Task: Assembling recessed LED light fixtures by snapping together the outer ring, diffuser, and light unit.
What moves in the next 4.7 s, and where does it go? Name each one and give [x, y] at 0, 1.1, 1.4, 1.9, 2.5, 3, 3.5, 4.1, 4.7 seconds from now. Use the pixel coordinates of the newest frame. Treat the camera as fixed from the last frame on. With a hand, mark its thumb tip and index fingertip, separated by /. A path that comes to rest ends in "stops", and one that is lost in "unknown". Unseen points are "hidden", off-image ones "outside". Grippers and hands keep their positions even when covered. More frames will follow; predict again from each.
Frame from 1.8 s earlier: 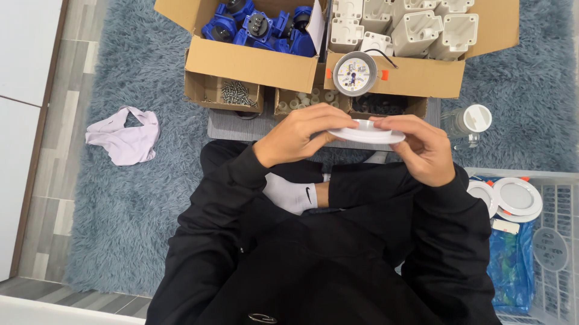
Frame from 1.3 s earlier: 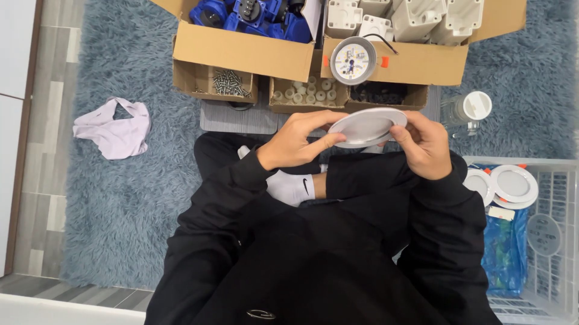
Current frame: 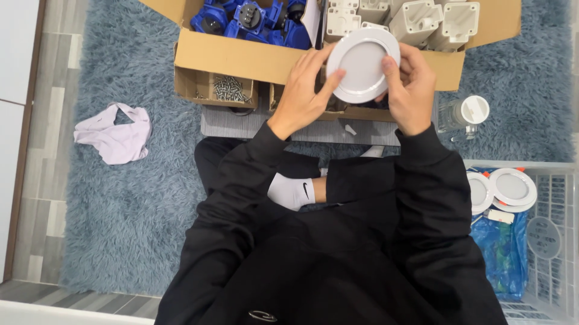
white outer ring with diffuser: [364, 65] [380, 72] [367, 68] stops
gray LED light unit with orange clips: hidden [291, 129] [297, 137] [336, 141] [349, 141] [360, 113] [370, 67] [367, 65] [365, 64]
left hand: [340, 74]/[337, 45] [304, 152]/[286, 107] [302, 159]/[295, 119] [324, 146]/[334, 136] [340, 116]/[344, 161] [349, 115]/[346, 103] [357, 72]/[359, 48] [358, 66]/[356, 45] [355, 64]/[354, 46]
right hand: [385, 61]/[388, 46] [390, 82]/[382, 80] [367, 92]/[364, 85] [381, 124]/[383, 99] [364, 148]/[365, 123] [376, 118]/[381, 96] [379, 78]/[386, 56] [376, 71]/[384, 52] [376, 68]/[382, 52]

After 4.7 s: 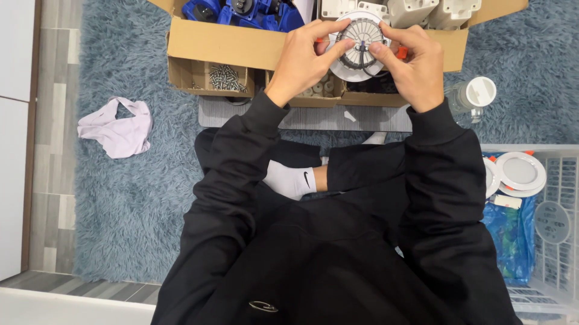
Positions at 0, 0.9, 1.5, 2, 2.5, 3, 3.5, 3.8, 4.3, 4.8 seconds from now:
white outer ring with diffuser: [358, 47] [358, 47] [358, 47] [378, 54] [381, 145] [349, 160] [330, 164] [333, 171] [330, 168] [333, 177]
gray LED light unit with orange clips: [361, 43] [363, 43] [366, 46] [373, 55] [361, 142] [333, 163] [316, 169] [322, 172] [318, 170] [322, 179]
left hand: [350, 43]/[349, 24] [352, 42]/[348, 26] [356, 75]/[381, 30] [369, 81]/[380, 40] [365, 170]/[371, 116] [339, 185]/[340, 140] [326, 180]/[321, 139] [330, 188]/[329, 148] [331, 188]/[323, 147] [337, 201]/[327, 150]
right hand: [373, 47]/[380, 29] [373, 48]/[382, 30] [374, 48]/[380, 32] [384, 58]/[392, 39] [357, 186]/[398, 97] [339, 203]/[358, 116] [321, 203]/[341, 126] [337, 205]/[348, 133] [334, 188]/[336, 128] [336, 179]/[327, 137]

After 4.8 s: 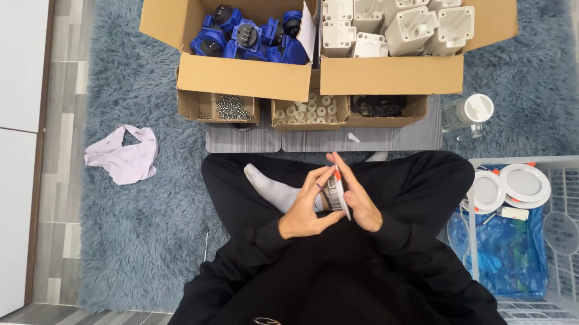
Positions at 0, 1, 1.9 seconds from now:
white outer ring with diffuser: [342, 191] [567, 209] [515, 180]
left hand: [346, 215]/[334, 165] [310, 200]/[313, 176] [312, 193]/[312, 184]
right hand: [345, 193]/[333, 153] [575, 218]/outside [500, 177]/[517, 179]

